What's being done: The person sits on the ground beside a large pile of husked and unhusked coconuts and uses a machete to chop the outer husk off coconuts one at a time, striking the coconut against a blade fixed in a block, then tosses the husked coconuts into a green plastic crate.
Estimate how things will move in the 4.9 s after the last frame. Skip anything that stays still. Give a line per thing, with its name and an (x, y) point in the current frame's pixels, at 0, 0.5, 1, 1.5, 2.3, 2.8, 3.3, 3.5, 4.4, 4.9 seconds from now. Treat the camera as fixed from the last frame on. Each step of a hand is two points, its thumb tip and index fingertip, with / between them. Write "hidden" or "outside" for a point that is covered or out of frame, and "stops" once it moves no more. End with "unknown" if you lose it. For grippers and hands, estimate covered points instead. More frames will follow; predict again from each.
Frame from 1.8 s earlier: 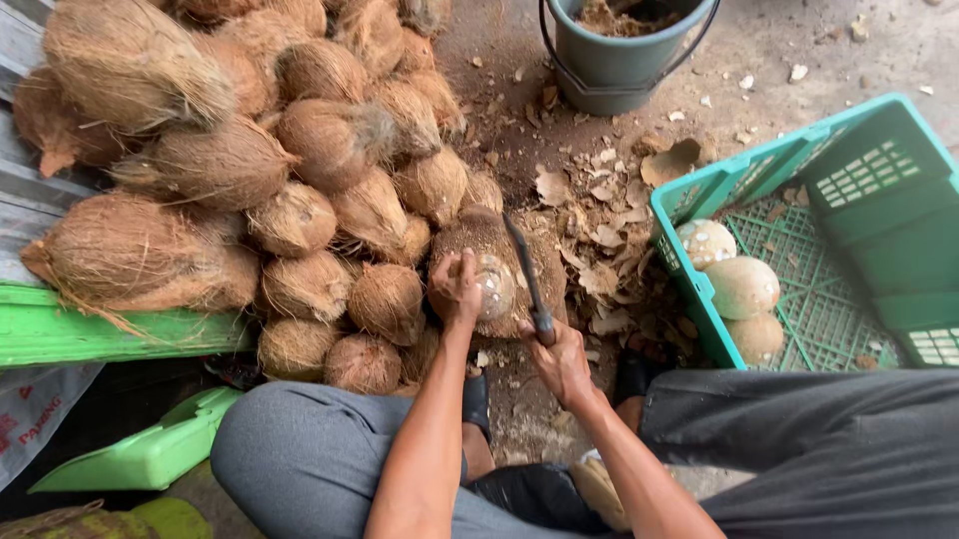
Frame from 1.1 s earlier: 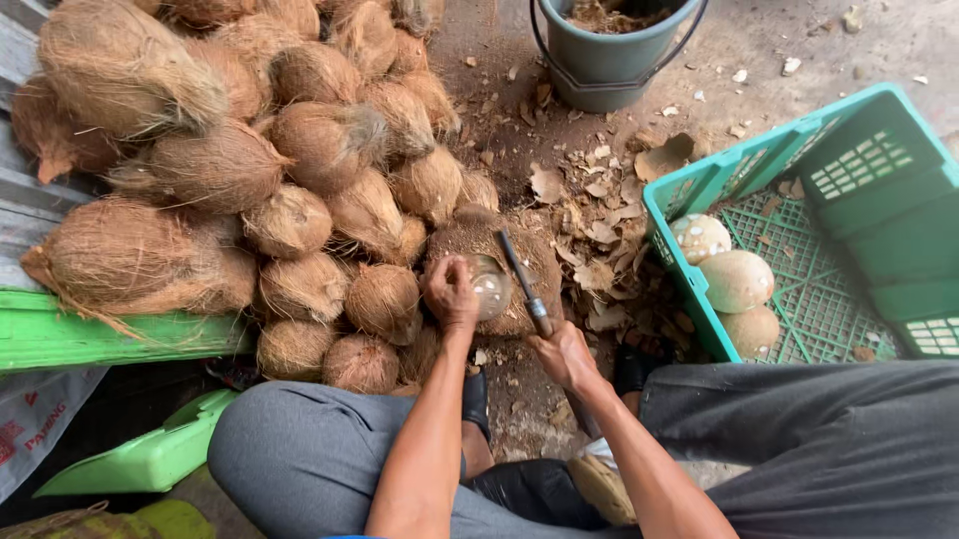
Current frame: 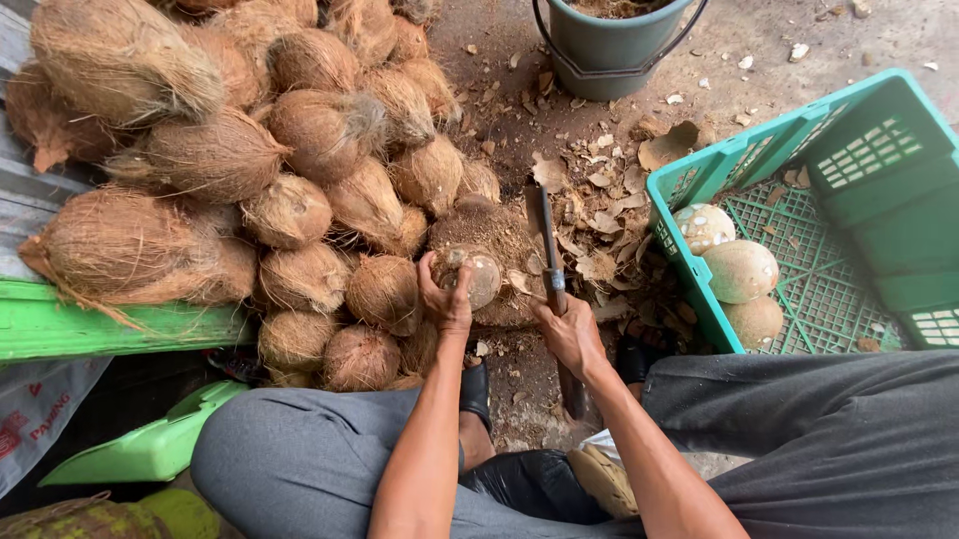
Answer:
smooth shelled coconut with white spots: (469, 277) (486, 275) (474, 272) (474, 277) (490, 276) (498, 271) (496, 261) (497, 259) (488, 258) (478, 251)
left hand: (466, 260)/(432, 248) (480, 260)/(449, 249) (465, 256)/(426, 252) (476, 274)/(453, 254) (472, 251)/(478, 257) (482, 246)/(479, 246) (478, 229)/(476, 229) (484, 225)/(484, 226) (476, 225)/(472, 226) (465, 218)/(460, 221)
right hand: (537, 304)/(543, 322) (540, 301)/(547, 322) (544, 299)/(558, 322) (561, 303)/(569, 322) (533, 307)/(539, 330) (537, 320)/(532, 327) (536, 309)/(541, 309) (540, 300)/(554, 321) (539, 306)/(537, 315) (520, 310)/(540, 327)

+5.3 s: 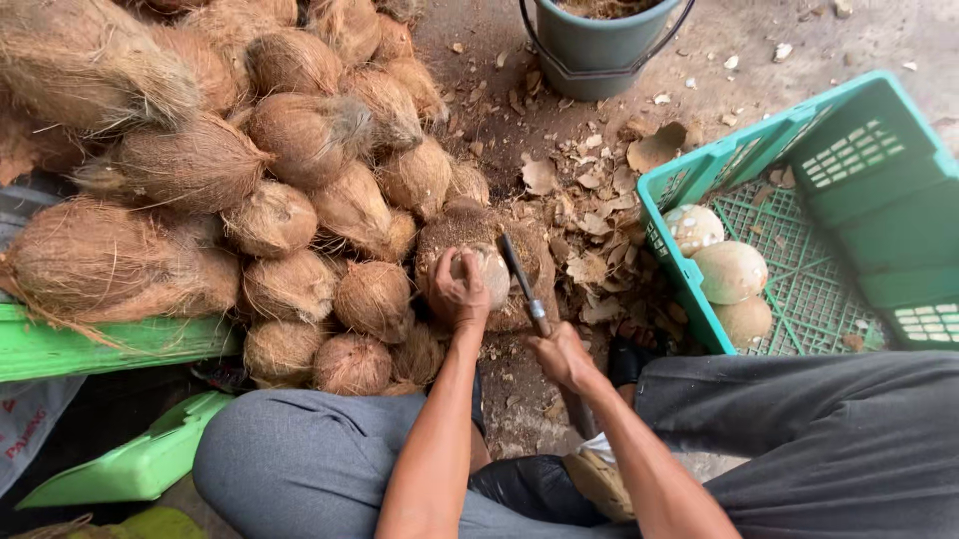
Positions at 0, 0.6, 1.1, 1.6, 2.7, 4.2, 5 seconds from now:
machete: (533, 307) (536, 296) (533, 298) (550, 280) (550, 260) (534, 278) (521, 289)
smooth shelled coconut with white spots: (478, 279) (461, 279) (474, 275) (474, 272) (475, 261) (446, 265) (462, 263)
left hand: (466, 252)/(456, 250) (449, 248)/(439, 262) (462, 242)/(450, 257) (460, 240)/(448, 256) (452, 235)/(462, 250) (453, 246)/(414, 232) (459, 233)/(450, 247)
right hand: (518, 339)/(535, 352) (520, 321)/(533, 338) (519, 328)/(514, 334) (531, 304)/(549, 328) (532, 296)/(531, 296) (518, 304)/(540, 328) (517, 314)/(512, 331)

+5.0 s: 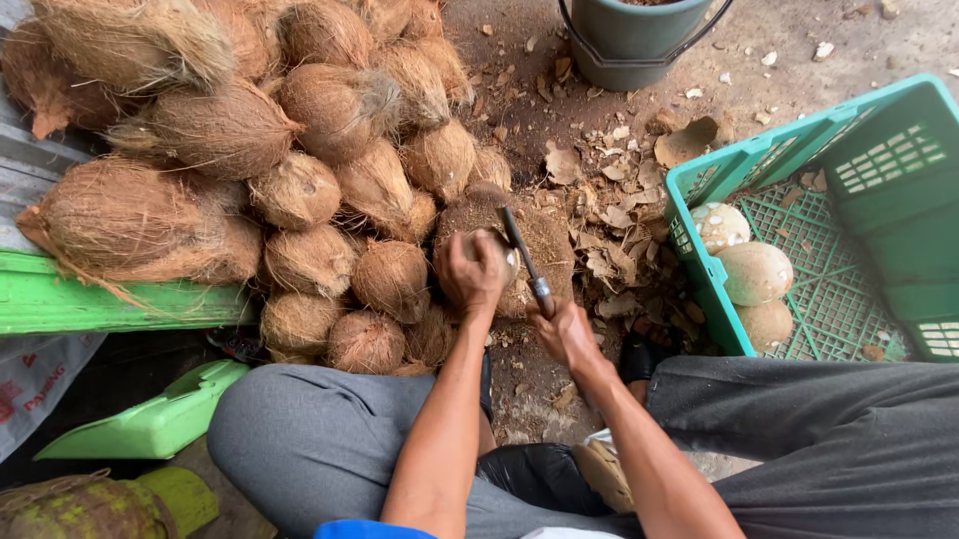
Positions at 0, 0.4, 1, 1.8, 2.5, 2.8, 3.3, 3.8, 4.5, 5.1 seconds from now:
machete: (539, 287) (540, 293) (561, 279) (541, 303) (561, 301) (560, 311) (562, 292) (560, 310) (574, 296) (553, 312)
smooth shelled coconut with white spots: (485, 262) (487, 270) (495, 273) (490, 272) (498, 276) (489, 275) (495, 276) (493, 284) (486, 274) (489, 275)
left hand: (484, 235)/(474, 247) (478, 248)/(466, 236) (483, 252)/(472, 237) (475, 239)/(465, 259) (493, 247)/(472, 245) (488, 250)/(468, 248) (481, 250)/(469, 253) (491, 258)/(483, 255) (518, 297)/(487, 244) (475, 244)/(476, 258)
right hand: (535, 310)/(530, 325) (529, 319)/(539, 328) (546, 308)/(557, 326) (539, 328)/(538, 332) (552, 333)/(566, 341) (548, 340)/(575, 354) (546, 320)/(543, 326) (549, 341)/(572, 353) (555, 319)/(573, 339) (539, 331)/(552, 352)

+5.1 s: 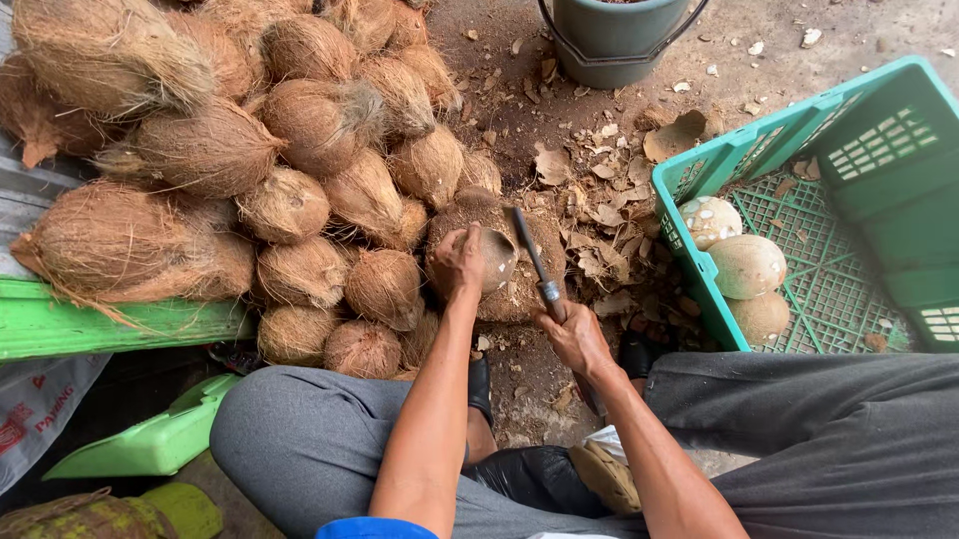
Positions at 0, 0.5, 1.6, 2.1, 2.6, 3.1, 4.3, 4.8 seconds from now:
machete: (548, 290) (556, 289) (548, 295) (542, 298) (535, 301) (541, 292) (544, 290) (529, 300)
smooth shelled coconut with white spots: (484, 259) (483, 267) (481, 269) (480, 271) (480, 275) (475, 275) (468, 281) (467, 271)
left hand: (468, 229)/(470, 243) (477, 229)/(471, 245) (471, 238)/(469, 255) (469, 239)/(463, 250) (496, 247)/(459, 238) (472, 243)/(461, 243) (472, 256)/(452, 249) (464, 234)/(459, 251)
right hand: (535, 310)/(550, 330) (540, 306)/(538, 305) (533, 300)/(544, 323) (528, 320)/(547, 340) (525, 320)/(544, 338) (526, 311)/(542, 329) (528, 310)/(549, 333) (516, 322)/(516, 319)

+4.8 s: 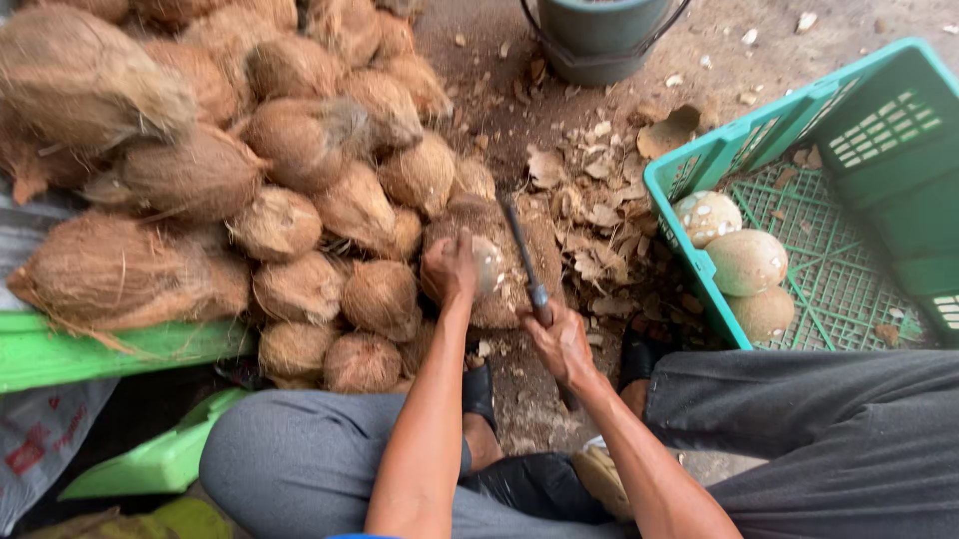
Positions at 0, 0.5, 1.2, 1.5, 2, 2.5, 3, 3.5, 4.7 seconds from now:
smooth shelled coconut with white spots: (472, 266) (470, 275) (476, 279) (475, 285) (477, 289) (472, 275) (470, 276) (458, 267) (814, 336)
left hand: (467, 229)/(463, 247) (463, 241)/(457, 248) (473, 252)/(473, 260) (472, 256)/(468, 254) (472, 251)/(459, 271) (467, 249)/(455, 241) (469, 252)/(453, 242) (476, 250)/(429, 239) (460, 258)/(442, 246)
right hand: (523, 316)/(524, 313) (522, 327)/(539, 340) (528, 310)/(533, 320) (528, 329)/(540, 345) (519, 333)/(539, 348) (518, 315)/(537, 332) (527, 322)/(533, 340) (521, 321)/(535, 336) (508, 306)/(525, 324)

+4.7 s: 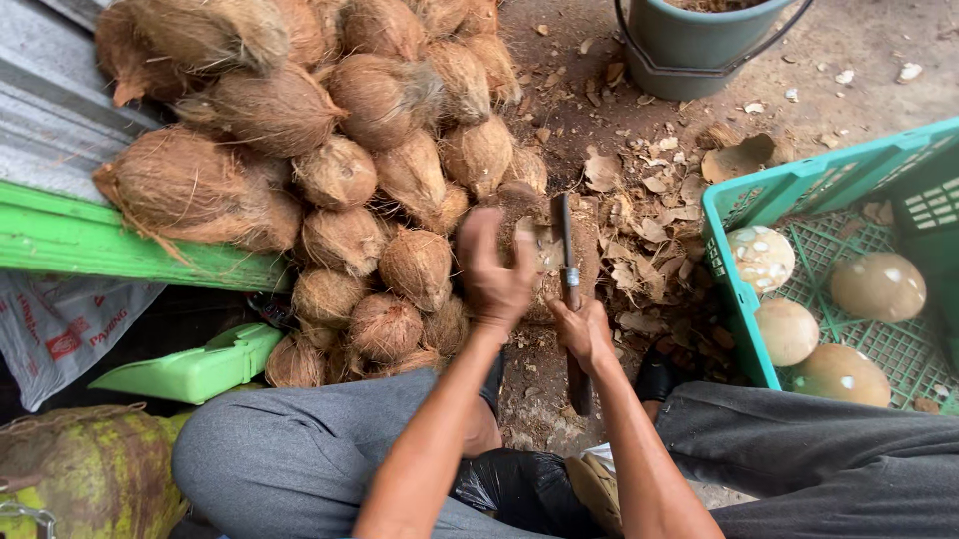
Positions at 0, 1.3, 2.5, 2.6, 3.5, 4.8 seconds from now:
machete: (571, 277) (548, 276) (585, 283) (549, 305) (586, 278) (566, 297)
brown fibrous coconut: (417, 268) (437, 251) (490, 261) (486, 261) (498, 247) (501, 256)
left hand: (519, 235)/(504, 221) (464, 246)/(408, 222) (476, 231)/(470, 215) (479, 232)/(472, 218) (489, 219)/(459, 205) (512, 230)/(475, 209)
right hand: (552, 295)/(565, 317) (529, 300)/(545, 315) (552, 301)/(557, 318) (537, 331)/(535, 337) (562, 298)/(580, 326) (542, 312)/(555, 339)

